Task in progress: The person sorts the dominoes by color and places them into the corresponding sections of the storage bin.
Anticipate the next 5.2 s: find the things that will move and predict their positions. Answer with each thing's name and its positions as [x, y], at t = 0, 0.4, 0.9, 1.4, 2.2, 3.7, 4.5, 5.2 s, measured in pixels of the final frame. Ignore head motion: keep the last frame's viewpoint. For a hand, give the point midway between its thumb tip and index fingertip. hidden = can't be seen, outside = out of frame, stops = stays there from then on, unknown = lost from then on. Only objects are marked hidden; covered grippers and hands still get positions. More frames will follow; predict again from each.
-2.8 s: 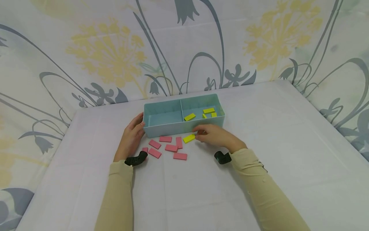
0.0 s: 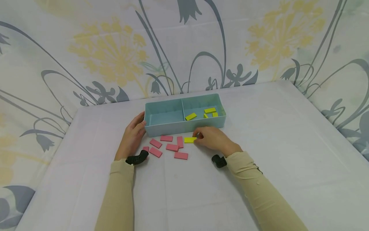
right hand: [196, 140] [197, 140] [197, 140] [197, 140] [195, 143] [196, 135] [195, 134] [196, 132]

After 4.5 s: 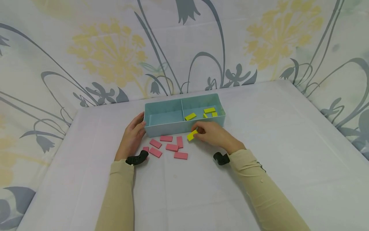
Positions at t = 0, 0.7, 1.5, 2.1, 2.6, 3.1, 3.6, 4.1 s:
yellow domino: [192, 135] [192, 135] [191, 129] [194, 121] [195, 113] [197, 108] [197, 102] [197, 102]
right hand: [195, 134] [195, 132] [194, 125] [198, 119] [202, 112] [204, 106] [205, 100] [203, 100]

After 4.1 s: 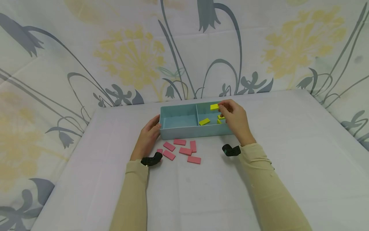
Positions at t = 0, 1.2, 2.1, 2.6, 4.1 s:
yellow domino: [214, 107] [212, 111] [208, 119] stops
right hand: [220, 105] [215, 110] [215, 110] [227, 103] [236, 109]

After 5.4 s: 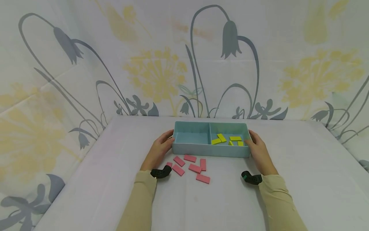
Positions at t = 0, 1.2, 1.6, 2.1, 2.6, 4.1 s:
pink domino: [169, 165] [169, 165] [169, 165] [169, 165] [168, 173] [162, 160]
left hand: [175, 134] [172, 139] [176, 147] [176, 159] [177, 166] [168, 160]

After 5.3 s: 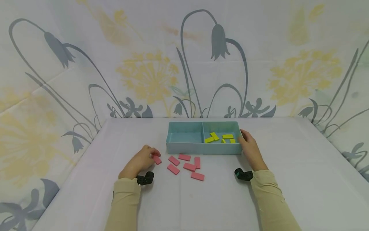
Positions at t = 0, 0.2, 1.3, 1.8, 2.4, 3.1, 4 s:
pink domino: [157, 160] [158, 159] [157, 155] [154, 148] [151, 141] [151, 138] [160, 135]
left hand: [159, 158] [158, 159] [157, 152] [155, 147] [152, 142] [151, 140] [161, 138]

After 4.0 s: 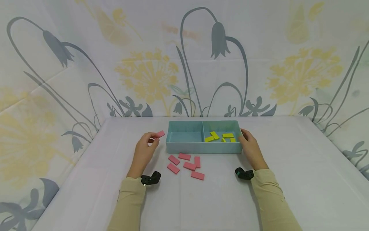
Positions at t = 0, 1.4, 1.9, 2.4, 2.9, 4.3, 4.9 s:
pink domino: [160, 134] [174, 139] [174, 138] [192, 136] stops
left hand: [161, 138] [174, 141] [174, 139] [173, 136] [170, 144] [174, 158] [175, 160]

